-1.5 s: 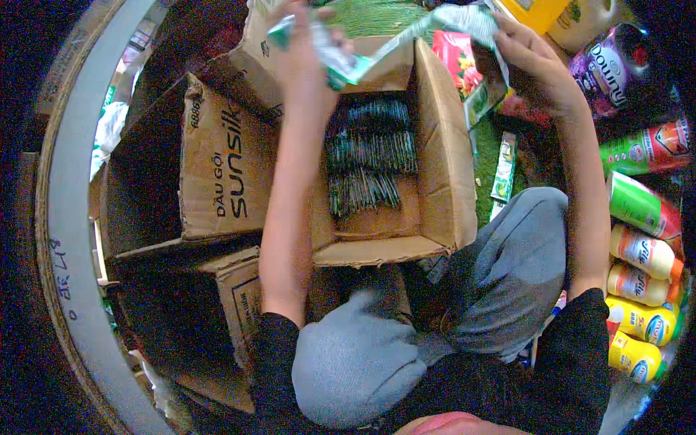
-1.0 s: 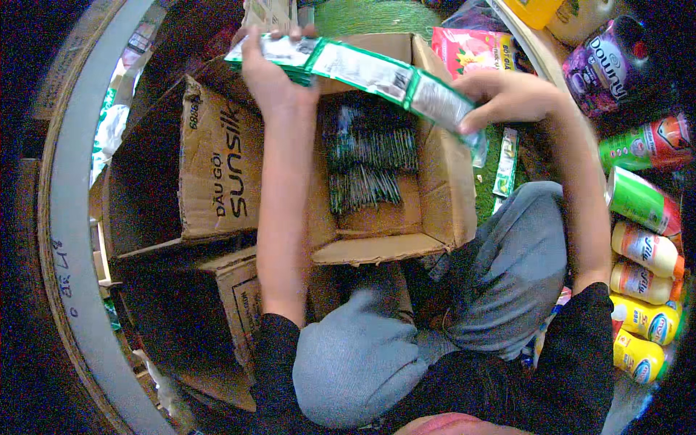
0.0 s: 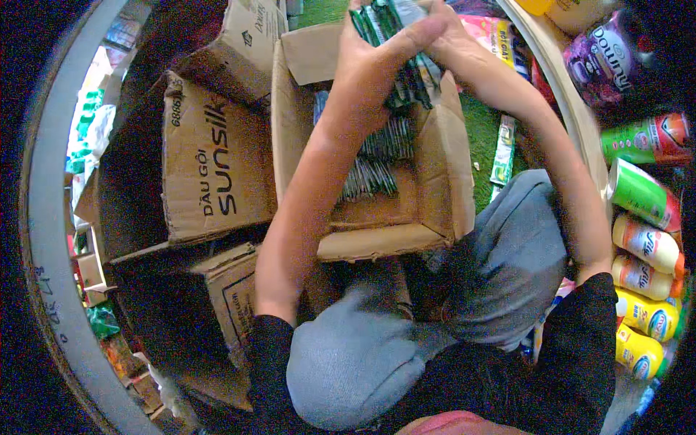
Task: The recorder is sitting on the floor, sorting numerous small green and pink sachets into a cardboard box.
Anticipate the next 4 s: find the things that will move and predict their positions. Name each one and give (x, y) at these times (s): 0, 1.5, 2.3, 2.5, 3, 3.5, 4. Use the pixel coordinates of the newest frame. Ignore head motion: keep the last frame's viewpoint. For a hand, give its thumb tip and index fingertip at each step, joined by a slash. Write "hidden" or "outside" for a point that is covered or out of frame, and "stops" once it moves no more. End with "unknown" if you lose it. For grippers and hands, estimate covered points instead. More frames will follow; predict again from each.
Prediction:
bundle of green shampoo sachet strips: (400, 49) (378, 41) (344, 41) (305, 39) (445, 105) (274, 42) (376, 46)
left hand: (408, 17)/(402, 14) (402, 27)/outside (339, 24)/outside (286, 17)/outside (460, 70)/(430, 21) (250, 13)/(239, 4) (376, 22)/outside
right hand: (418, 33)/(416, 2) (421, 36)/(410, 2) (499, 5)/outside unknown

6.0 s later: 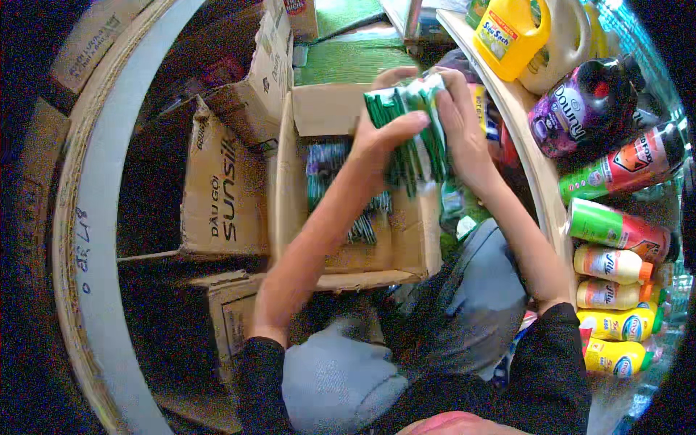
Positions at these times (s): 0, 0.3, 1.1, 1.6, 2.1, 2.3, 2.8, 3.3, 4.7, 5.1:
bundle of green shampoo sachet strips: (411, 130) (403, 128) (396, 124) (369, 113) (403, 137) (415, 139) (352, 110) (398, 118) (421, 149) (421, 144)
left hand: (422, 116)/(407, 71) (433, 120)/(403, 81) (407, 112)/(392, 65) (372, 86)/(358, 57) (416, 123)/(413, 84) (434, 123)/(419, 88) (343, 83)/(357, 69) (404, 105)/(387, 62) (417, 114)/(430, 110) (425, 116)/(434, 113)
right hand: (438, 94)/(434, 85) (425, 97)/(438, 75) (435, 104)/(426, 102) (439, 145)/(430, 127) (438, 93)/(442, 99) (431, 95)/(444, 93) (449, 172)/(436, 158) (425, 98)/(427, 79) (427, 188)/(405, 95) (430, 170)/(413, 91)

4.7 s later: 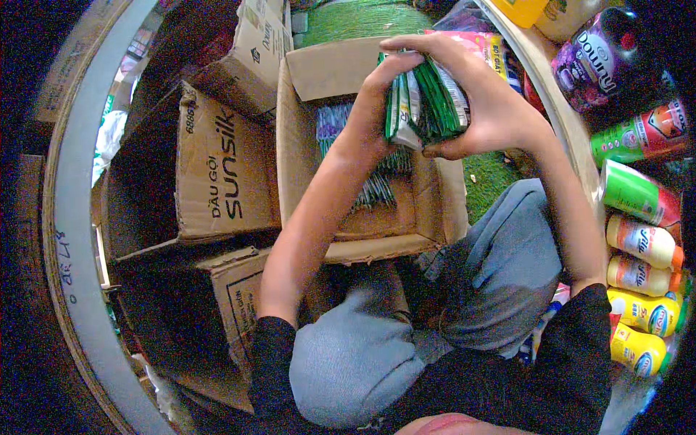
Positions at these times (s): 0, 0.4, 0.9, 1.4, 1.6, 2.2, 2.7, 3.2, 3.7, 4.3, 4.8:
bundle of green shampoo sachet strips: (424, 100) (425, 95) (425, 81) (422, 91) (419, 89) (423, 93) (424, 96) (357, 100) (353, 118) (367, 113) (374, 91)
left hand: (414, 61)/(432, 56) (424, 63)/(438, 60) (433, 91)/(440, 71) (435, 85)/(439, 64) (439, 77)/(440, 64) (439, 76)/(443, 63) (412, 64)/(422, 65) (334, 70)/(354, 72) (356, 97)/(345, 92) (364, 94)/(358, 77) (381, 61)/(357, 43)
right hand: (436, 145)/(395, 41) (439, 124)/(405, 35) (445, 125)/(421, 23) (432, 132)/(411, 23) (436, 125)/(408, 30) (433, 127)/(452, 40) (413, 29)/(423, 5) (373, 61)/(372, 49) (359, 113)/(370, 66) (355, 124)/(372, 70) (358, 94)/(374, 54)

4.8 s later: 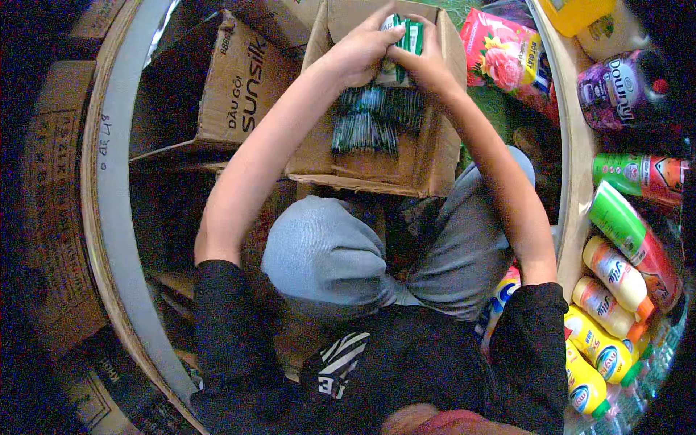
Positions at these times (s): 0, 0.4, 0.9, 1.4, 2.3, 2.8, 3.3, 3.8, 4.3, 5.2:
bundle of green shampoo sachet strips: (400, 49) (409, 52) (396, 79) (403, 143) (422, 158) (419, 161) (405, 142) (408, 149) (407, 151) (408, 145)
left hand: (411, 24)/(396, 4) (373, 131)/(383, 112) (386, 161)/(395, 150) (392, 126)/(395, 127) (399, 142)/(397, 131) (406, 138)/(405, 133) (381, 146)/(382, 144) (388, 144)/(388, 141) stops
right hand: (384, 47)/(410, 17) (395, 45)/(424, 24) (381, 80)/(402, 48) (391, 132)/(402, 133) (405, 147)/(414, 147) (408, 137)/(416, 146) (391, 131)/(428, 116) (398, 141)/(425, 120) (399, 133)/(420, 131) (405, 133)/(420, 129)

